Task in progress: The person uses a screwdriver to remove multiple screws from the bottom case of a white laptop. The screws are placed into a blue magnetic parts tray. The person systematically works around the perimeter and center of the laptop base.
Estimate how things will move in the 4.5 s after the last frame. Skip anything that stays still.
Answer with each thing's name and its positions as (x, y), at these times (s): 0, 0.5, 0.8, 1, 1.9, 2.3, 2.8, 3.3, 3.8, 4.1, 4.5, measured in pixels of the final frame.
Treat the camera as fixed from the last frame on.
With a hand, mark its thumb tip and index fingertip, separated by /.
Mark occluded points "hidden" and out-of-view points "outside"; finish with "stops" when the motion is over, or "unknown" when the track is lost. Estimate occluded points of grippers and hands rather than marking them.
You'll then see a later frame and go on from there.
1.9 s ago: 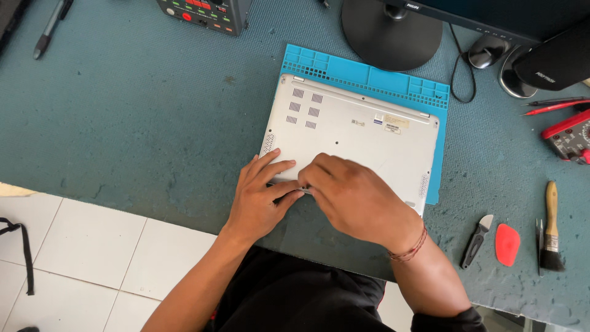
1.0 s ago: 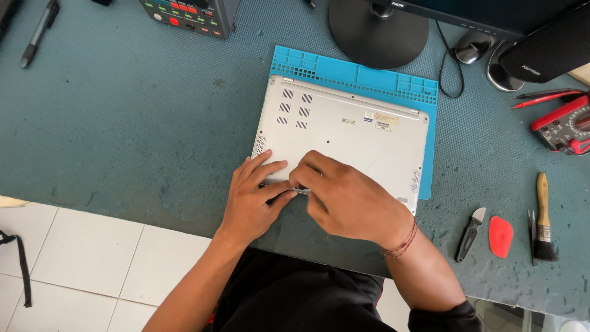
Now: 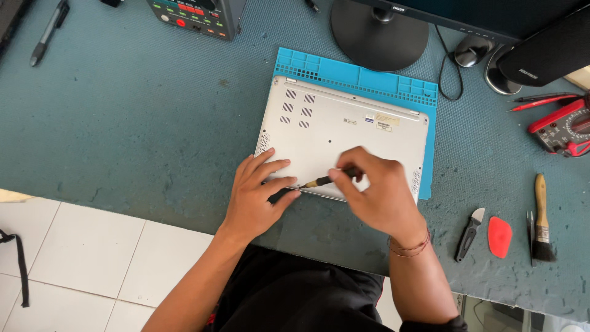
black precision screwdriver with brass collar: (330, 179) (409, 217) (433, 219) (451, 199) (447, 188) (442, 190) (355, 179) (266, 172) (252, 170) (247, 172) (232, 176)
left hand: (299, 192)/(295, 183) (370, 218)/(367, 206) (399, 210)/(401, 206) (414, 184)/(411, 184) (426, 96)/(428, 93) (420, 99)/(424, 92) (269, 156)/(267, 159) (254, 182)/(247, 167) stops
right hand: (334, 173)/(337, 168) (428, 208)/(421, 213) (452, 213)/(445, 218) (472, 194)/(467, 199) (463, 184)/(456, 191) (459, 187)/(455, 191) (366, 169)/(368, 176) (273, 160)/(280, 166) (252, 158)/(263, 164) (243, 159)/(258, 162) (235, 168)/(251, 173)

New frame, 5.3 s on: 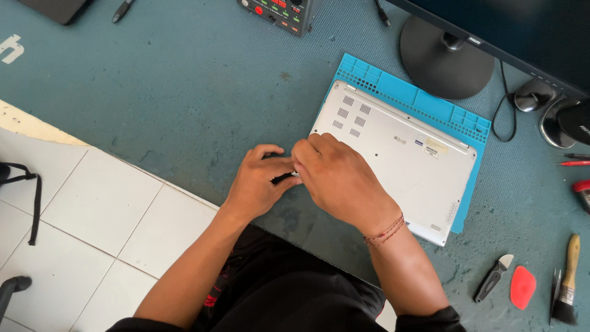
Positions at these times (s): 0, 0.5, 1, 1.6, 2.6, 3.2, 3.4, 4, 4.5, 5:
black precision screwdriver with brass collar: (298, 171) (301, 166) (304, 163) (308, 159) (300, 166) (301, 164) (301, 163) hidden hidden (307, 163)
right hand: (299, 165)/(306, 165) (298, 159)/(310, 156) (290, 164)/(299, 162) (294, 156)/(311, 153) (297, 155)/(313, 157) (297, 171)/(295, 168) (294, 156)/(307, 152) (297, 157)/(302, 160) (299, 172)/(296, 168) (300, 161)/(307, 156)

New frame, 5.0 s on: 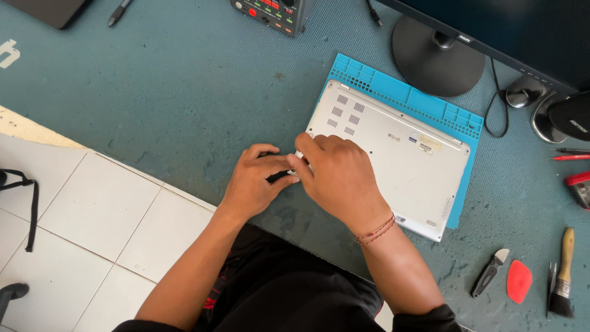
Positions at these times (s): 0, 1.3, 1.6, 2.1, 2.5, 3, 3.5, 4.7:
black precision screwdriver with brass collar: (302, 160) (383, 180) (412, 222) (470, 228) (485, 220) (482, 217) (465, 217) (366, 148)
left hand: (296, 179)/(294, 167) (312, 185)/(308, 171) (373, 218)/(378, 208) (437, 210)/(438, 208) (478, 123)/(465, 129) (471, 123)/(459, 131) (449, 148)/(456, 143) (322, 161)/(312, 130)
right hand: (296, 158)/(303, 153) (401, 168)/(401, 172) (435, 212)/(433, 218) (494, 221)/(487, 231) (508, 219)/(498, 228) (502, 214)/(491, 223) (489, 215)/(483, 220) (370, 140)/(382, 144)

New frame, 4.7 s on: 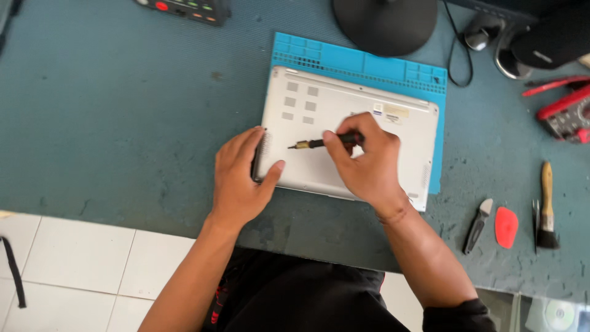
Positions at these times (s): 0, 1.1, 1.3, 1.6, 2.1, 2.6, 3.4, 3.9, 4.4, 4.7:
black precision screwdriver with brass collar: (324, 142) (270, 115) (264, 118) (267, 121) (262, 118) (262, 121) (269, 125) (270, 123) stops
right hand: (327, 132)/(340, 134) (257, 108)/(273, 112) (261, 114)/(272, 117) (271, 126)/(264, 120) (261, 121)/(263, 114) (266, 128)/(261, 119) (267, 119)/(276, 120) (272, 129)/(267, 116) (263, 126)/(260, 111) (268, 127)/(256, 111)

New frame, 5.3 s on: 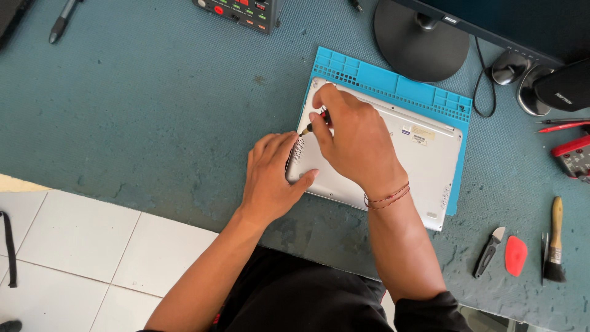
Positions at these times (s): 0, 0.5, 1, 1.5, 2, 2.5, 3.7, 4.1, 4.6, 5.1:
black precision screwdriver with brass collar: (319, 121) (317, 118) (320, 117) (322, 118) (336, 125) (402, 191) (441, 213) (429, 216) (417, 186) (403, 155)
left hand: (315, 173)/(296, 137) (315, 172)/(297, 138) (315, 172)/(297, 138) (315, 173)/(297, 138) (315, 173)/(296, 139) (358, 202)/(356, 186) (415, 201)/(417, 201) (417, 212)/(422, 211) (388, 186)/(396, 175) (367, 192)/(364, 164)
right hand: (317, 119)/(318, 109) (314, 125)/(310, 108) (314, 122)/(318, 111) (317, 125)/(319, 113) (336, 116)/(349, 115) (424, 182)/(420, 187) (455, 209)/(454, 213) (434, 213)/(436, 217) (420, 183)/(426, 188) (410, 146)/(418, 151)

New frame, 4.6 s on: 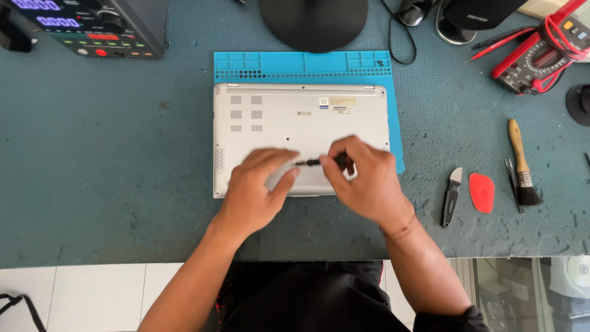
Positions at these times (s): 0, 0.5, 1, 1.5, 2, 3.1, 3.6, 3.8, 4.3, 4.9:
black precision screwdriver with brass collar: (323, 161) (303, 135) (296, 127) (291, 130) (293, 128) (299, 126) (296, 128) (293, 129) (299, 123) (296, 128)
left hand: (295, 170)/(301, 156) (293, 180)/(281, 154) (301, 197)/(280, 154) stops
right hand: (325, 157)/(331, 160) (307, 123)/(315, 126) (288, 116)/(303, 119) (287, 124)/(295, 126) (291, 122)/(299, 117) (288, 120)/(304, 115) (292, 119)/(300, 117) (286, 134)/(285, 120) (297, 121)/(302, 110) (295, 135)/(289, 119)

